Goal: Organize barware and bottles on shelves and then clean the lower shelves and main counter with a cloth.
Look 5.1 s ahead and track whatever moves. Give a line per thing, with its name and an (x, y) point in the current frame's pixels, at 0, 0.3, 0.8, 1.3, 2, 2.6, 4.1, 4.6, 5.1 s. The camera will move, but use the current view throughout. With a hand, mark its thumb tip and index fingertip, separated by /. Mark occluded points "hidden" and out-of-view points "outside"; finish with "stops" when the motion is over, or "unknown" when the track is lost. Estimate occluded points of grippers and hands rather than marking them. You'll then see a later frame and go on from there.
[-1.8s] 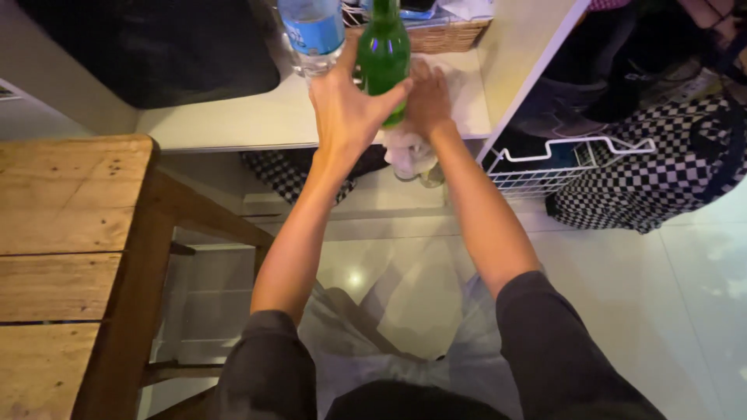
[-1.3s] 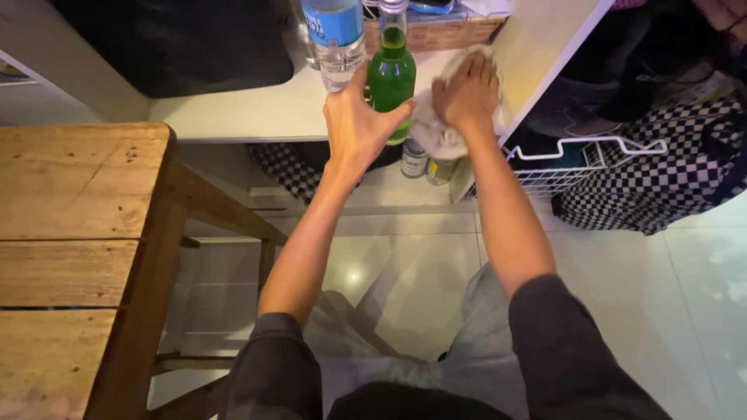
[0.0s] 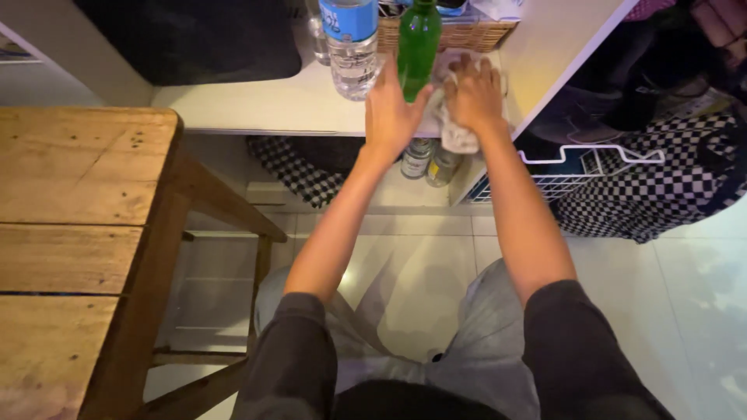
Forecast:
green glass bottle: (418, 44) (415, 49) (418, 50) (454, 41) (512, 28) (493, 27) stops
clear water bottle with blue label: (350, 33) (350, 33) (350, 33) (350, 33) (350, 33) (355, 25) (516, 39) stops
off-white cleaning cloth: (465, 107) (465, 115) (463, 120) (465, 124) (471, 136) (467, 129) (428, 100) (414, 91) (414, 91)
clear drinking glass: (317, 37) (317, 37) (317, 37) (317, 37) (317, 37) (317, 37) (324, 20) (320, 2) (328, 13)
left hand: (429, 90)/(387, 50) (383, 112)/(366, 87) (422, 92)/(391, 54) (455, 79)/(427, 49) (506, 67)/(484, 28) (388, 71)/(325, 35) (351, 50)/(307, 30) (350, 36)/(296, 12) (352, 55)/(312, 30)
right hand: (446, 82)/(452, 65) (447, 97)/(460, 78) (454, 111)/(464, 105) (454, 117)/(467, 117) (456, 125)/(470, 112) (462, 117)/(470, 120) (431, 68)/(438, 51) (387, 107)/(404, 78) (393, 106)/(404, 80)

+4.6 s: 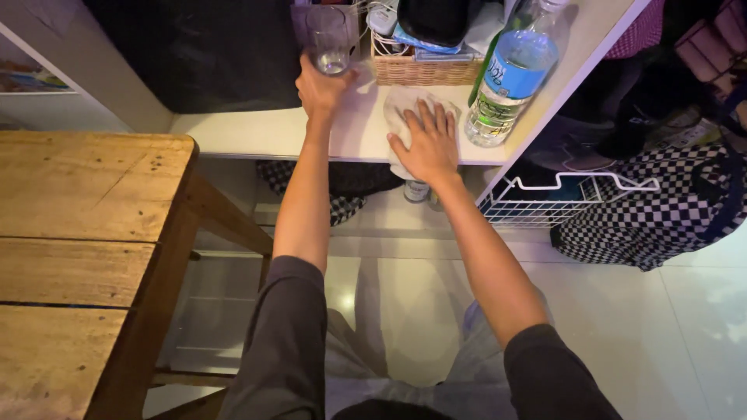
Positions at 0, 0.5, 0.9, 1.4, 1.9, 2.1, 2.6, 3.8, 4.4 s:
off-white cleaning cloth: (416, 123) (416, 122) (416, 123) (415, 124) (383, 128) (391, 117) outside hidden hidden
clear drinking glass: (330, 43) (337, 53) (324, 98) (303, 121) outside hidden hidden hidden hidden
left hand: (357, 72)/(308, 51) (358, 90)/(322, 67) (351, 124)/(313, 98) (335, 148)/(291, 121) (264, 20)/outside unknown
right hand: (390, 136)/(406, 110) (396, 136)/(406, 112) (399, 132)/(408, 113) (397, 140)/(407, 129) (350, 101)/(362, 95) (332, 89)/(359, 70) unknown

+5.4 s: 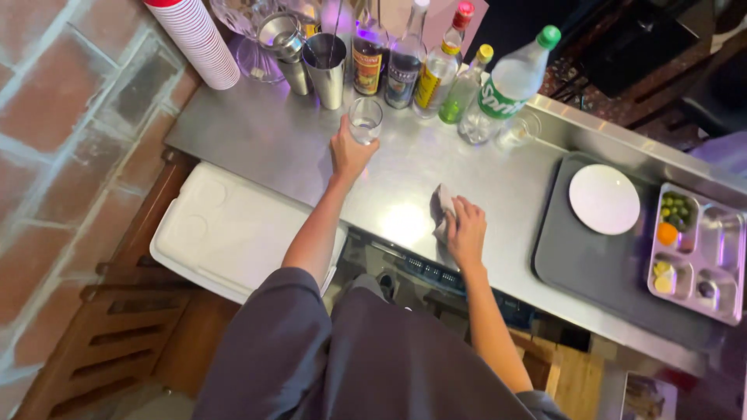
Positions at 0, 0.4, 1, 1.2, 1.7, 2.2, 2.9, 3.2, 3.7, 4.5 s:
off-white cleaning cloth: (445, 212) (445, 185) (436, 183) (435, 182) (435, 182) (473, 185) (404, 154) (332, 151) (334, 147) (229, 124)
clear drinking glass: (365, 121) (366, 104) (365, 98) (364, 99) (360, 90) stops
left hand: (377, 138)/(353, 119) (375, 121)/(353, 100) (380, 122)/(352, 96) (373, 124)/(351, 109) (369, 115)/(348, 101) (360, 159)/(352, 150) (327, 183)/(324, 174) (320, 163)/(318, 153) (360, 171)/(357, 143) (256, 129)/(247, 110)
right hand: (448, 213)/(452, 200) (454, 196)/(456, 174) (418, 199)/(422, 182) (418, 198)/(422, 184) (418, 200)/(422, 183) (474, 194)/(483, 180) (376, 163)/(399, 142) (320, 167)/(328, 140) (384, 163)/(384, 154) (464, 221)/(464, 217)

